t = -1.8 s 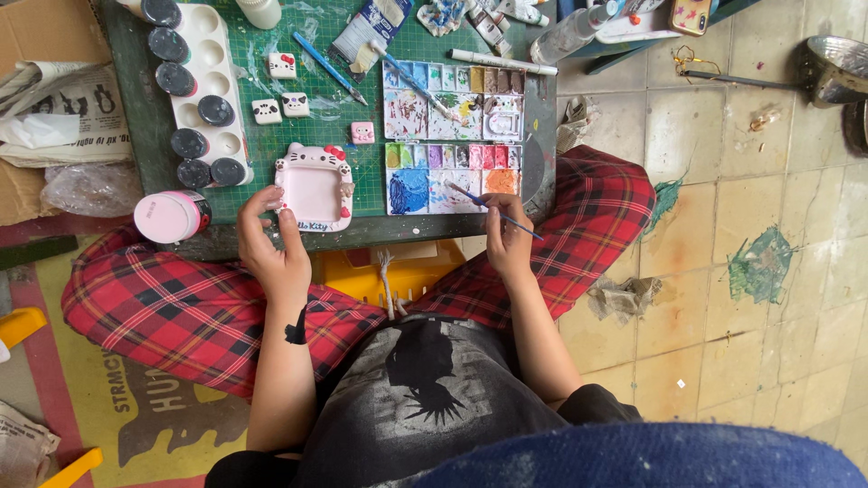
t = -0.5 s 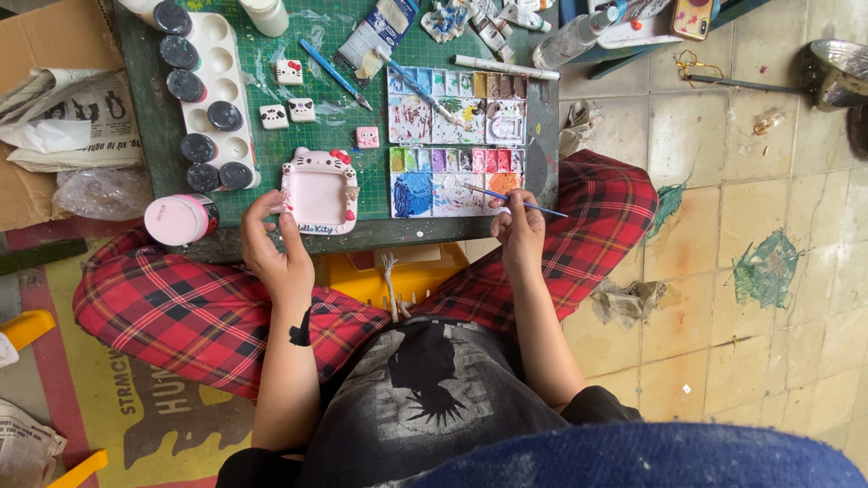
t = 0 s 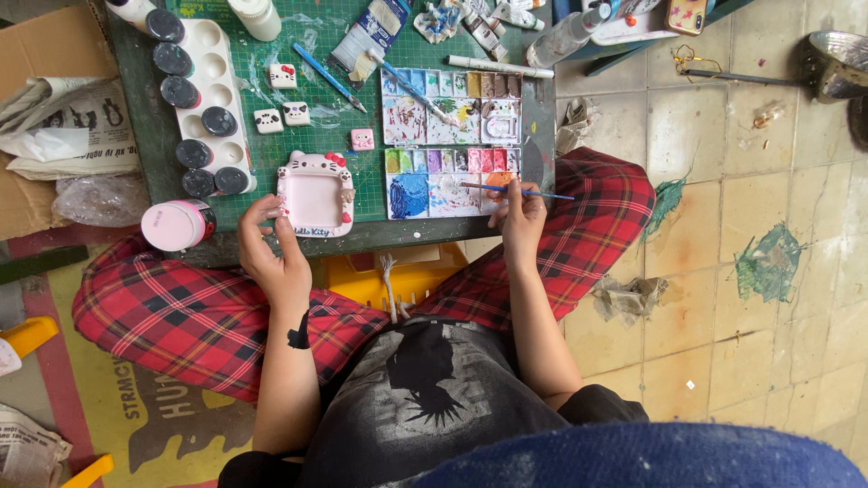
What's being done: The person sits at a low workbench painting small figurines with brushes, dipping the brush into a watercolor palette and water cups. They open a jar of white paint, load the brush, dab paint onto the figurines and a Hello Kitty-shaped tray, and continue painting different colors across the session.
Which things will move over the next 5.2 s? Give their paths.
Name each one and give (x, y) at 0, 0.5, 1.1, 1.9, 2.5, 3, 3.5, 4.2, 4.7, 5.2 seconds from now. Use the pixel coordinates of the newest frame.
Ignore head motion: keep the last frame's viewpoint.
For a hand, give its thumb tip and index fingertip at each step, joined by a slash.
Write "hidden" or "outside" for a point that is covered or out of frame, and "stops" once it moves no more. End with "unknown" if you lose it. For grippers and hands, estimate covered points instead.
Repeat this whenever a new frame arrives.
thin dark blue paintbrush: (518, 191) (538, 189) (531, 188) (542, 183) outside hidden hidden hidden hidden hidden
white paint jar: (256, 18) (256, 18) (256, 18) (256, 18) (256, 18) (256, 18) (284, 145) (356, 278) (324, 233) (329, 239)
white jar lid: (248, 4) (248, 4) (248, 4) (248, 4) (248, 4) (248, 4) (318, 136) (372, 262) (437, 71) (439, 64)
light blue ball-tipped sculpting tool: (411, 88) (411, 88) (411, 88) (411, 88) (411, 88) (411, 88) (411, 88) (411, 88) (411, 88) (424, 59)
left hand: (281, 218)/(273, 200) (382, 239)/(371, 220) (404, 240)/(397, 220) (395, 235)/(386, 215) (250, 224)/(231, 215) (213, 222)/(193, 215) (314, 208)/(272, 194) (361, 302)/(372, 297) (356, 218)/(336, 213) (358, 218)/(327, 213)
right hand: (518, 182)/(510, 192) (537, 178)/(529, 190) (530, 178)/(523, 186) (543, 174)/(538, 176) outside outside (312, 142)/(322, 99) (408, 263)/(385, 249) (436, 90)/(453, 62) (439, 91)/(437, 70)

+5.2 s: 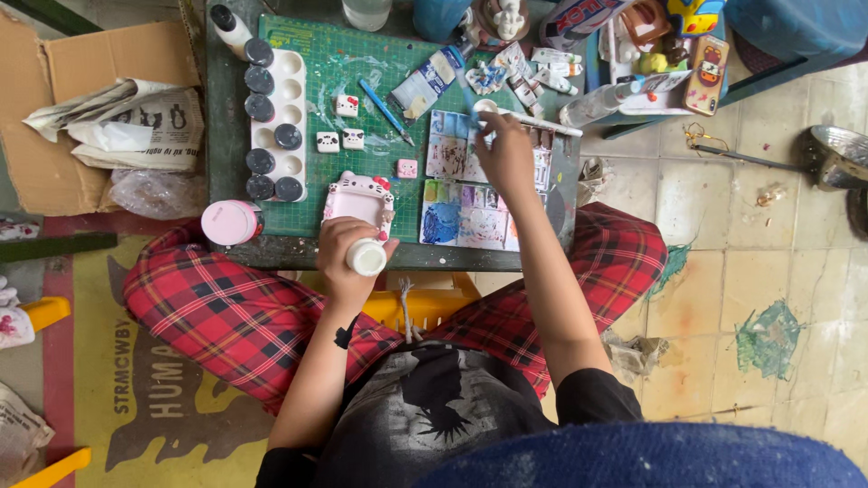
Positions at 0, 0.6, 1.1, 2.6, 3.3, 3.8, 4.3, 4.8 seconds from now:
white paint jar: (366, 258) (381, 263) (406, 263) (446, 250) (456, 248) (459, 252) (456, 253) (452, 246)
light blue ball-tipped sculpting tool: (473, 111) (562, 230) (564, 251) (532, 321) (523, 312) (512, 307) (529, 281) (549, 282)
left hand: (395, 241)/(370, 233) (414, 258)/(393, 240) (429, 269)/(406, 246) (449, 246)/(450, 230) (456, 245)/(460, 230) (461, 244)/(464, 230) (450, 245)/(461, 230) (455, 243)/(456, 225)
right hand: (478, 138)/(480, 120) (549, 232)/(549, 225) (548, 251)/(555, 239) (502, 303)/(521, 310) (488, 287)/(502, 288) (481, 288)/(487, 279) (490, 270)/(506, 266) (520, 275)/(539, 270)

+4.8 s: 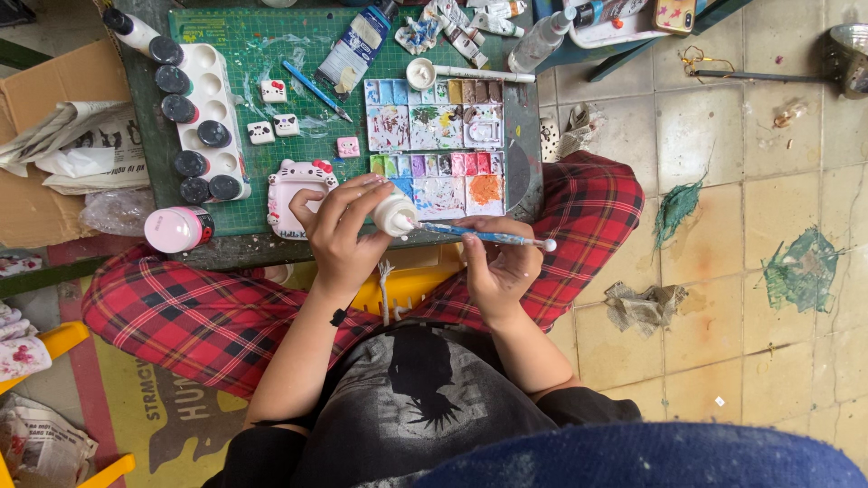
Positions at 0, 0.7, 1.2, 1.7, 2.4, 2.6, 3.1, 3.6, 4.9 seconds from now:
white paint jar: (393, 213) (296, 147) (268, 27) stops
light blue ball-tipped sculpting tool: (481, 235) (512, 179) (515, 158) (512, 172) (511, 188) (511, 192) (508, 193) (508, 191) (420, 177)
left hand: (401, 210)/(390, 189) (322, 159)/(291, 129) (298, 42)/(265, 11) (295, 45)/outside (446, 198)/(452, 187) (427, 193)/(432, 181) (424, 244)/(425, 230) (426, 245)/(425, 231) (454, 194)/(450, 181)
right hand: (469, 233)/(486, 225) (517, 185)/(523, 180) (525, 184)/(528, 178) (520, 195)/(526, 187) (500, 191)/(504, 176) (505, 188)/(511, 178) (503, 194)/(512, 187) (507, 191)/(513, 185) (471, 159)/(481, 143)

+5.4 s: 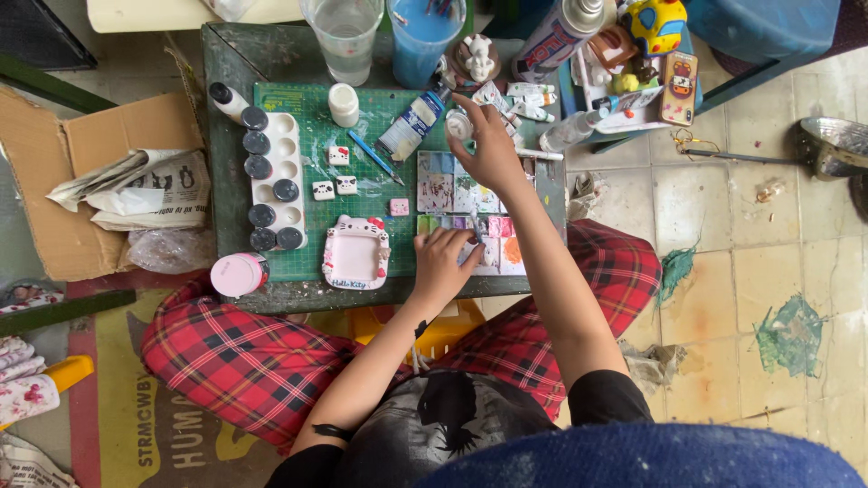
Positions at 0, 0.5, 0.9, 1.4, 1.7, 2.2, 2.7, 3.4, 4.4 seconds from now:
white paint jar: (343, 106) (343, 106) (343, 106) (341, 105) (358, 113) (392, 161) (410, 181) (411, 213) (434, 246)
white jar lid: (458, 125) (486, 147) (516, 181) (396, 117) (370, 102) (420, 149) (434, 164) (448, 204) (463, 238)
light blue ball-tipped sculpting tool: (477, 230) (482, 209) (502, 217) stops
left hand: (482, 247)/(472, 238) (480, 230)/(469, 228) (459, 216)/(445, 208) (364, 119)/(322, 89) (374, 126)/(348, 91) (401, 180)/(403, 154) (398, 173)/(426, 176) (407, 190)/(437, 206) (439, 222)/(452, 239)
right hand: (450, 141)/(455, 100) (480, 164)/(489, 129) (508, 197)/(522, 167) (392, 129)/(414, 118) (368, 124)/(371, 78) (429, 170)/(407, 130) (443, 185)/(422, 146) (458, 222)/(438, 193) (475, 256)/(460, 230)

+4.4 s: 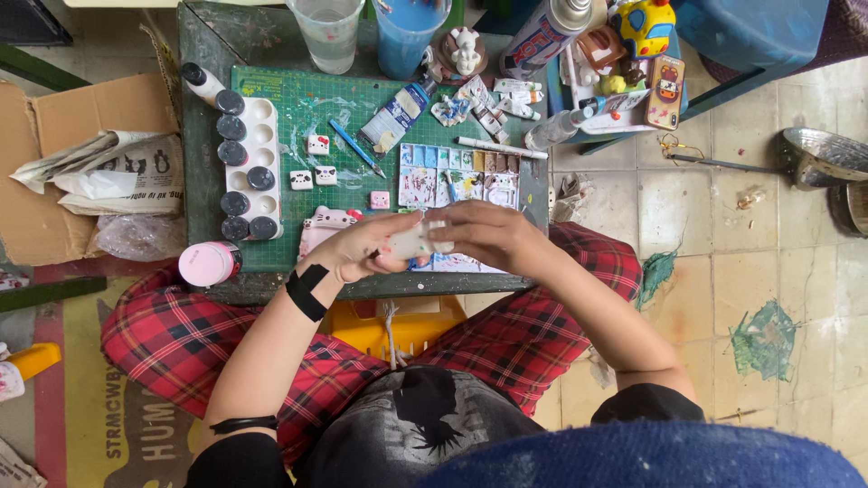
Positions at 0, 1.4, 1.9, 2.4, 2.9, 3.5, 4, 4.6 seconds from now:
white paint jar: (411, 241) (422, 257) (428, 264) (387, 305) (385, 283) (301, 92) stops
white jar lid: (438, 233) (445, 247) (447, 256) (409, 307) (405, 285) (298, 81) stops
light blue ball-tipped sculpting tool: (467, 212) (467, 212) (467, 212) (467, 212) (467, 212) (466, 188) (508, 219) (535, 265)
left hand: (417, 217)/(430, 234) (421, 248)/(418, 245) (414, 257)/(420, 245) (374, 282)/(388, 283) (390, 286)/(380, 261) (323, 104)/(289, 81) (328, 185)/(294, 157) (343, 248)/(339, 237)
right hand: (451, 252)/(435, 226) (451, 265)/(440, 230) (444, 272)/(442, 241) (403, 302)/(408, 294) (409, 258)/(396, 279) (449, 202)/(456, 190) (497, 218)/(496, 204) (535, 251)/(535, 248)

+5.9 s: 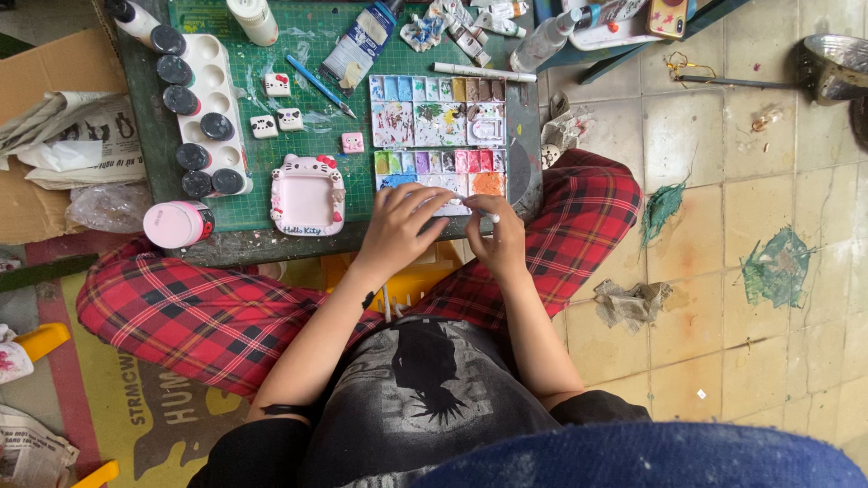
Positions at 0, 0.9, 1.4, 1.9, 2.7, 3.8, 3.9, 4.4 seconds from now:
thin dark blue paintbrush: hidden hidden hidden hidden outside (495, 238) (489, 237) (479, 246)
light blue ball-tipped sculpting tool: (471, 206) (379, 177) (341, 161) (334, 157) (335, 159) (425, 212) stops
left hand: (440, 215)/(443, 192) (406, 183)/(398, 176) (384, 169)/(376, 162) (382, 167)/(375, 161) (385, 170)/(379, 164) (432, 212)/(425, 208) stops
right hand: (474, 212)/(474, 202) (473, 76)/(475, 56) outside unknown

